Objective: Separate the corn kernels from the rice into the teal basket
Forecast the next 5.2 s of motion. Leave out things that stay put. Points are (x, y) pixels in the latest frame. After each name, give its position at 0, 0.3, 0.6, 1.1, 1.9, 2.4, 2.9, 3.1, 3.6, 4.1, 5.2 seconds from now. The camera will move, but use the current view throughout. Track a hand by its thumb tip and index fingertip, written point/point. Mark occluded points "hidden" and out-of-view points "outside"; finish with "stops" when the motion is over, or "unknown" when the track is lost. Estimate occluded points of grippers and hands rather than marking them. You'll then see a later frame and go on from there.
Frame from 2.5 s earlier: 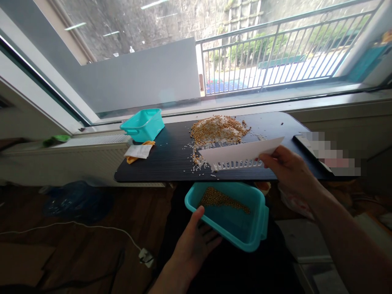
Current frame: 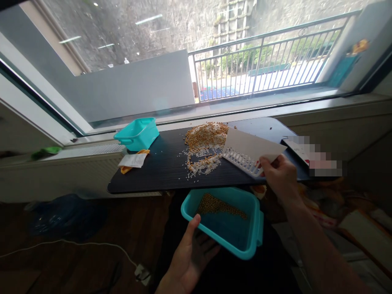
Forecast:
white slotted plastic scraper: (252, 151) (269, 147) (263, 149) (261, 147) (226, 152) (228, 163) (244, 166) (247, 170) (249, 172) (245, 173) (243, 174)
right hand: (258, 157)/(264, 159) (276, 152)/(282, 157) (274, 154)/(279, 159) (273, 154)/(277, 158) (240, 155)/(239, 154) (245, 164)/(247, 165) (259, 176)/(265, 174) (262, 179)/(268, 177) (262, 182)/(267, 180) (258, 183)/(264, 182) (259, 182)/(266, 184)

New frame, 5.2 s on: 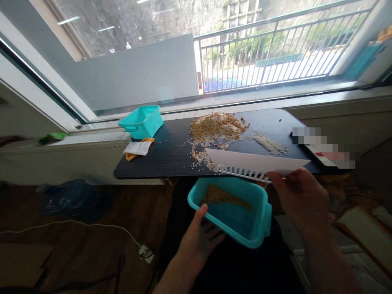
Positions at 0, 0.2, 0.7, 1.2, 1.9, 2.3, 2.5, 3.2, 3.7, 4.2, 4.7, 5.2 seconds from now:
white slotted plastic scraper: (251, 164) (251, 164) (258, 159) (256, 154) (259, 157) (262, 159) (256, 159) (253, 157) (235, 154) (234, 156) (238, 160) (240, 155)
right hand: (268, 172)/(275, 174) (266, 173)/(273, 174) (272, 168)/(277, 168) (272, 161)/(277, 161) (274, 163)/(280, 164) (277, 165)/(281, 163) (273, 165)/(278, 164) (269, 163)/(272, 161) (252, 158)/(257, 159) (251, 159)/(256, 161) (256, 165)/(261, 165) (256, 160)/(260, 161)

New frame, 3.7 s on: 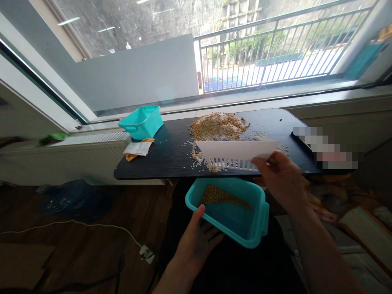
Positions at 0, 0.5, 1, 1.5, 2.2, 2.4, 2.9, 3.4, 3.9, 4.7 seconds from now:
right hand: (253, 158)/(258, 159) (252, 159)/(257, 161) (257, 165)/(261, 165) (256, 160)/(261, 161) (251, 164)/(255, 163) (256, 160)/(261, 161) (252, 158)/(256, 159) (251, 159)/(253, 159) (253, 162)/(254, 158) (258, 162)/(260, 159)

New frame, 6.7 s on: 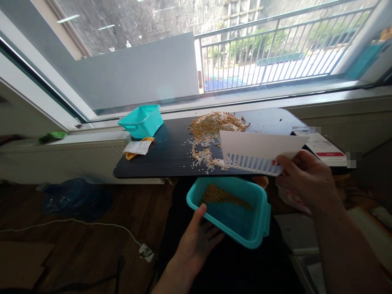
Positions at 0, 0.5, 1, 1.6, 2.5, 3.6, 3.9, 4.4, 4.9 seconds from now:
white slotted plastic scraper: (258, 152) (256, 154) (254, 157) (252, 157) hidden (249, 148) (256, 146) (251, 148) (256, 145)

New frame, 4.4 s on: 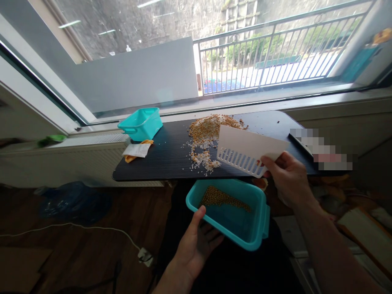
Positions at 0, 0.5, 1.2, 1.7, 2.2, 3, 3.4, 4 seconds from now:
white slotted plastic scraper: (249, 150) (254, 148) (253, 142) (247, 155) (250, 151) (252, 149) (247, 147) (265, 147)
right hand: (260, 156)/(263, 154) (266, 152)/(270, 152) (269, 145)/(272, 145) (264, 157)/(267, 154) (263, 158)/(265, 156) (260, 154)/(264, 153) (255, 153)/(261, 154) (267, 153)/(273, 153)

